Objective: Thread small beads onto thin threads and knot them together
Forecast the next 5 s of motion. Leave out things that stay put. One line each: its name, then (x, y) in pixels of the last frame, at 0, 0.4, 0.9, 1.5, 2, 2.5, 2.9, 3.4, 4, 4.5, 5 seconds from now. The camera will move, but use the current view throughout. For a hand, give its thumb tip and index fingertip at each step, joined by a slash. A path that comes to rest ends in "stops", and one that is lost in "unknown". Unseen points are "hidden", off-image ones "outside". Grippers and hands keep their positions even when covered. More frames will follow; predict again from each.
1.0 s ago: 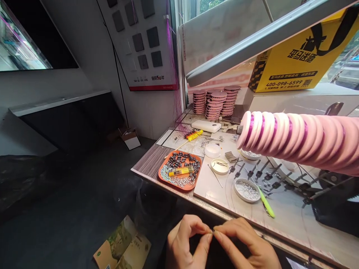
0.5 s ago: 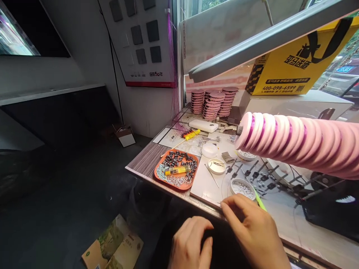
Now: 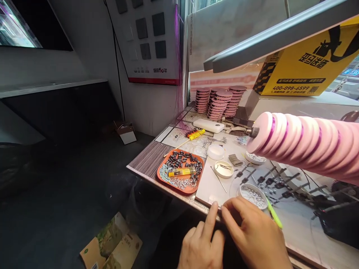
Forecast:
thin thread with small dark beads: (220, 208) hidden hidden hidden (246, 234) (244, 230) (249, 234) (247, 238) (246, 230) (249, 236) (244, 235)
left hand: (211, 237)/(219, 241) (205, 234)/(210, 241) (200, 231)/(210, 239) (207, 231)/(218, 229) (251, 241)/(243, 235) (242, 225)/(236, 229) (251, 232)/(238, 235) (246, 235)/(239, 214) (256, 233)/(249, 244) (256, 241)/(254, 251) (243, 236)/(241, 252)
right hand: (226, 204)/(228, 217) (237, 210)/(234, 219) (282, 223)/(294, 243) (295, 232)/(298, 244) (253, 235)/(252, 249) (254, 230)/(250, 238) (257, 233)/(252, 244) (249, 234)/(248, 249) (249, 228)/(251, 243) (253, 228)/(254, 244) (249, 237)/(237, 232)

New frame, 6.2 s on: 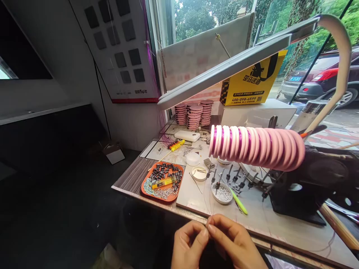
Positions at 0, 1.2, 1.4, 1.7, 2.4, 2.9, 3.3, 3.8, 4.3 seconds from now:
thin thread with small dark beads: (207, 226) hidden hidden outside (238, 242) (233, 234) (238, 242) (226, 223) (235, 231)

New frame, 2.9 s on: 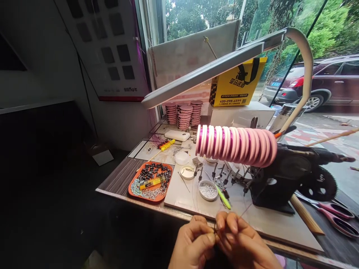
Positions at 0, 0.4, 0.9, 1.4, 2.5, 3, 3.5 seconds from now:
thin thread with small dark beads: (215, 230) (220, 237) (209, 220) (216, 227) (231, 249) (220, 230) (230, 242)
left hand: (217, 237)/(218, 245) (217, 242)/(219, 251) (207, 226)/(211, 234) (209, 231)/(216, 244) (231, 251)/(232, 255) (224, 233)/(217, 237) (225, 241)/(226, 242)

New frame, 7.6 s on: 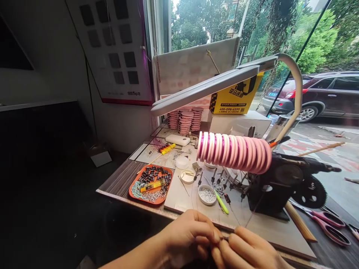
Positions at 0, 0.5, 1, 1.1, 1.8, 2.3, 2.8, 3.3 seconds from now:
thin thread with small dark beads: (223, 238) (214, 221) (219, 235) (219, 235) (220, 237) (212, 226) (214, 233) (216, 235)
left hand: (216, 243)/(217, 241) (210, 236)/(219, 249) (216, 239)/(217, 242) (210, 230)/(215, 236) (215, 243)/(215, 242) (211, 238)/(216, 248) (214, 238)/(214, 243) (212, 241)/(214, 245)
right hand: (221, 245)/(215, 252) (215, 212)/(213, 212) (217, 249)/(216, 262) (214, 227)/(213, 239) unknown

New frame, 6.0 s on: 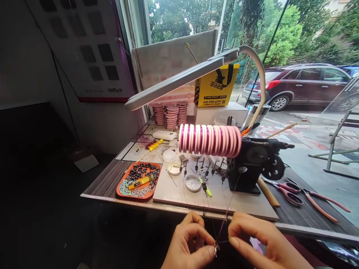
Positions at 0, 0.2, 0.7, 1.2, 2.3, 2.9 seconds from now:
thin thread with small dark beads: (217, 244) (218, 245) (215, 243) (214, 245) (213, 238) (214, 227)
left hand: (218, 251)/(218, 253) (220, 253)/(218, 252) (216, 251)/(216, 252) (202, 260)/(212, 252) (217, 245)/(213, 247) (214, 224)/(215, 240)

